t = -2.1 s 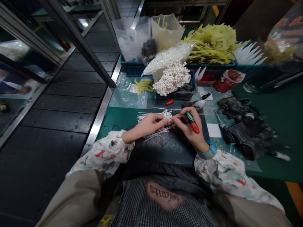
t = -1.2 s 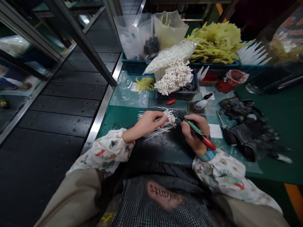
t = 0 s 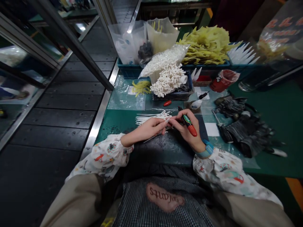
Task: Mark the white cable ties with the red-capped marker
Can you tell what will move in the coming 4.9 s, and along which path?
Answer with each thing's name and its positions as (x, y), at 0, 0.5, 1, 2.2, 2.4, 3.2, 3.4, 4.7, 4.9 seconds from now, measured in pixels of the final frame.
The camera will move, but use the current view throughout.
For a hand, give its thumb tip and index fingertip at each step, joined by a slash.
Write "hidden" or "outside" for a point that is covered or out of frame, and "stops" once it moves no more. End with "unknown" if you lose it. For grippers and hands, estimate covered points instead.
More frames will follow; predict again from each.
marker with red end: (188, 124) (194, 124) (198, 132) (182, 121) (183, 124) stops
large bundle of white cable ties: (154, 122) (154, 122) (155, 124) (157, 124) (159, 124) (155, 120) (154, 121) hidden hidden
left hand: (170, 123)/(164, 134) (170, 121)/(168, 130) (163, 116)/(160, 122) (157, 119)/(160, 113) (158, 118)/(159, 112) (152, 125)/(154, 121) (151, 125)/(153, 121) unknown
right hand: (170, 120)/(178, 119) (172, 120)/(183, 117) (186, 126)/(184, 115) (184, 117)/(177, 112) (186, 118)/(178, 114) (195, 134)/(189, 129) (196, 127)/(190, 122) (154, 130)/(145, 122) (170, 133)/(163, 115)

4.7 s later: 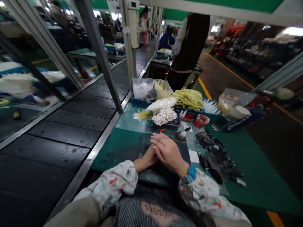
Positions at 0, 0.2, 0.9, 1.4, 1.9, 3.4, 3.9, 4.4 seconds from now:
large bundle of white cable ties: hidden hidden (188, 137) (202, 119) (182, 111) hidden hidden hidden
right hand: (154, 146)/(149, 140) (164, 150)/(161, 137) (185, 133)/(178, 130) (213, 108)/(204, 116) (189, 104)/(185, 109) unknown

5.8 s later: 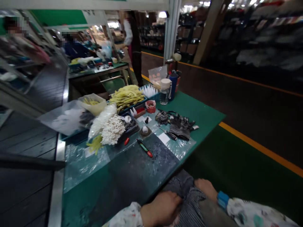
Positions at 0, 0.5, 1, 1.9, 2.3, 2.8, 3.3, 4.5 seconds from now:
white power bank with cable: hidden hidden hidden (185, 161) (180, 158) (180, 157) (180, 158) (184, 130)
right hand: (188, 191)/(192, 192) (196, 193)/(193, 193) unknown

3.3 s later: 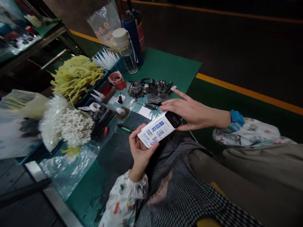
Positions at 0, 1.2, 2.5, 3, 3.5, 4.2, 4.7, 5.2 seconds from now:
marker with red end: (125, 129) (125, 129) (125, 129) (125, 129) (125, 129) (125, 129) (127, 131) (99, 145)
white power bank with cable: (159, 129) (162, 96) (157, 95) stops
left hand: (158, 144)/(141, 131) (157, 139)/(147, 129) unknown
right hand: (173, 127)/(158, 110) (164, 103)/(162, 91) unknown

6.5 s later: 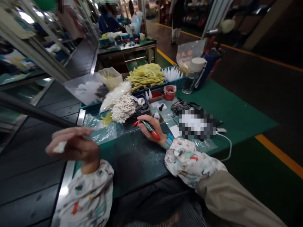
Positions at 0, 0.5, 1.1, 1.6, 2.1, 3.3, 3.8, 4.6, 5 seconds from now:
marker with red end: (149, 128) (141, 127) (141, 127) (141, 126) (141, 127) (141, 126) (139, 127) stops
small bunch of white cable ties: (60, 148) (130, 136) (127, 135) stops
left hand: (78, 138)/(79, 138) (133, 135)/(133, 139) (128, 136)/(128, 144) (128, 137)/(128, 143) (127, 136)/(127, 143) (127, 136)/(127, 143) (127, 135)/(128, 143) (129, 135)/(130, 143) (130, 136)/(131, 144)
right hand: (139, 126)/(137, 120) (132, 129)/(131, 125) (131, 130)/(130, 126) (129, 131)/(130, 127) (130, 131)/(132, 127) (130, 132)/(133, 125) (129, 132)/(134, 125) stops

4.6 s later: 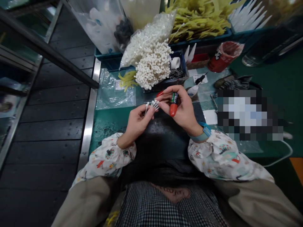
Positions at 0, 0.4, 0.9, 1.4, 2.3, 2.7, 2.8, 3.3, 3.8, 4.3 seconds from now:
right hand: (157, 105)/(165, 94) (157, 103)/(167, 96) (157, 104)/(165, 95) (157, 105)/(164, 95) (159, 105)/(166, 94) (160, 103)/(167, 93) (159, 103)/(167, 93) (158, 104)/(168, 94) (157, 105)/(167, 97) (156, 106)/(167, 100)

